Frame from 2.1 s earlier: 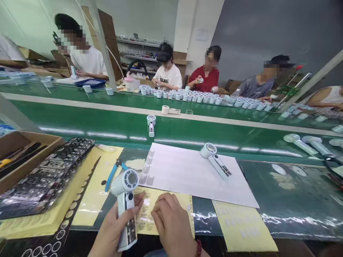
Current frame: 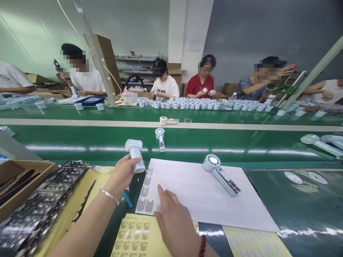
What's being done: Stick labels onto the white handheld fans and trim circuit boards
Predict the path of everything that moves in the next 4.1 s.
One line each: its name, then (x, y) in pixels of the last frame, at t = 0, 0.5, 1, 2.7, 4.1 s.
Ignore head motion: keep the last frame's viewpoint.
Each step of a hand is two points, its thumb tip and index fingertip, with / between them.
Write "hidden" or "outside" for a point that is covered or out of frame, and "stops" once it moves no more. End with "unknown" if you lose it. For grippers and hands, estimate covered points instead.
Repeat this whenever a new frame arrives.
pale blue-white handheld fan: (136, 155) (166, 142) stops
pale blue-white handheld fan: (160, 139) (160, 139) (157, 137) (127, 236) (135, 222)
left hand: (141, 156)/(141, 154) (156, 134)/(152, 132) (159, 134)/(162, 138) (133, 216)/(134, 218) (132, 207)/(138, 199)

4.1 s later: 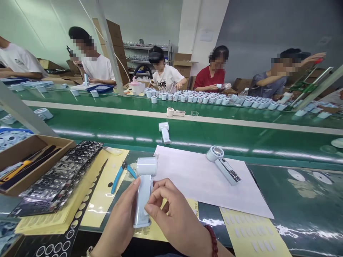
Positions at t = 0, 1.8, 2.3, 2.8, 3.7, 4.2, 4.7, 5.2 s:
pale blue-white handheld fan: (144, 191) (164, 129) stops
pale blue-white handheld fan: (223, 164) (223, 164) (231, 175) (168, 153) (138, 198) stops
left hand: (141, 181)/(146, 176) (215, 153)/(216, 148) (225, 164)/(223, 160) (161, 148)/(164, 138) (144, 182)/(144, 185) (144, 181)/(144, 183) (143, 182)/(144, 184) (140, 187)/(145, 185)
right hand: (147, 209)/(149, 212) (147, 161)/(148, 150) (150, 154)/(149, 146) (160, 143)/(163, 140) (145, 218)/(151, 185) (145, 217)/(150, 185) (144, 217)/(148, 185) (159, 190)/(166, 169)

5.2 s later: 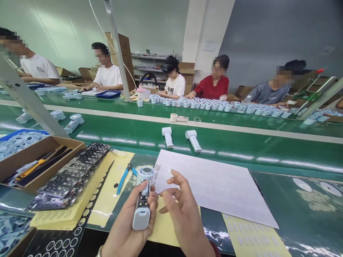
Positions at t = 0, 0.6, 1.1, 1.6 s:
pale blue-white handheld fan: (143, 198) (132, 210) (141, 198) (149, 188)
left hand: (145, 188)/(150, 186) (145, 204)/(145, 195) (149, 186)/(150, 184) (146, 178)/(151, 173)
right hand: (164, 191)/(171, 172) (161, 198)/(158, 203) (153, 201)/(156, 206) (150, 207)/(154, 209)

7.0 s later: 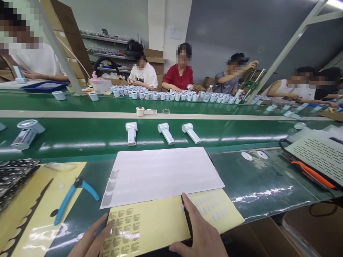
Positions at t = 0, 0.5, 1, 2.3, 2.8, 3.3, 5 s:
pale blue-white handheld fan: (27, 133) (27, 133) (27, 133) (38, 124) (49, 161) (65, 216) (93, 217)
yellow sheet of printed labels: (147, 226) (144, 229) (141, 234) stops

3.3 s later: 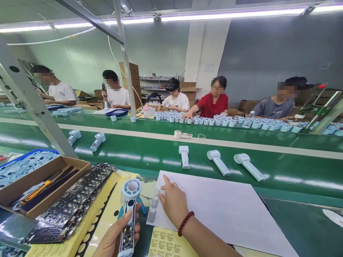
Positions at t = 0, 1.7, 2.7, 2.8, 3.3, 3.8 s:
pale blue-white handheld fan: (129, 216) (150, 226) (153, 242) (154, 240) (163, 222) (162, 215)
left hand: (134, 211)/(138, 205) (152, 214)/(154, 212) (171, 242)/(165, 228) (171, 237)/(165, 225) (157, 207)/(162, 203) (161, 205)/(164, 199)
right hand: (163, 195)/(162, 176) (148, 249)/(164, 200) (183, 242)/(183, 247) (183, 239)/(184, 244) (167, 245)/(169, 249) (169, 235)/(167, 242)

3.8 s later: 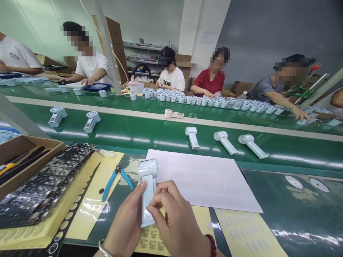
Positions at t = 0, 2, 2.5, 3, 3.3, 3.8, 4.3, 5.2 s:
pale blue-white handheld fan: (148, 191) (143, 133) stops
pale blue-white handheld fan: (92, 121) (121, 115) (141, 129) (152, 210) (151, 217) (148, 214) (150, 216) (143, 216)
left hand: (147, 182)/(151, 176) (123, 115)/(120, 118) (161, 134)/(156, 136) (157, 188)/(159, 192) (151, 191)/(156, 191) (151, 191)/(153, 191) (152, 196)/(153, 193) (159, 212)/(154, 199)

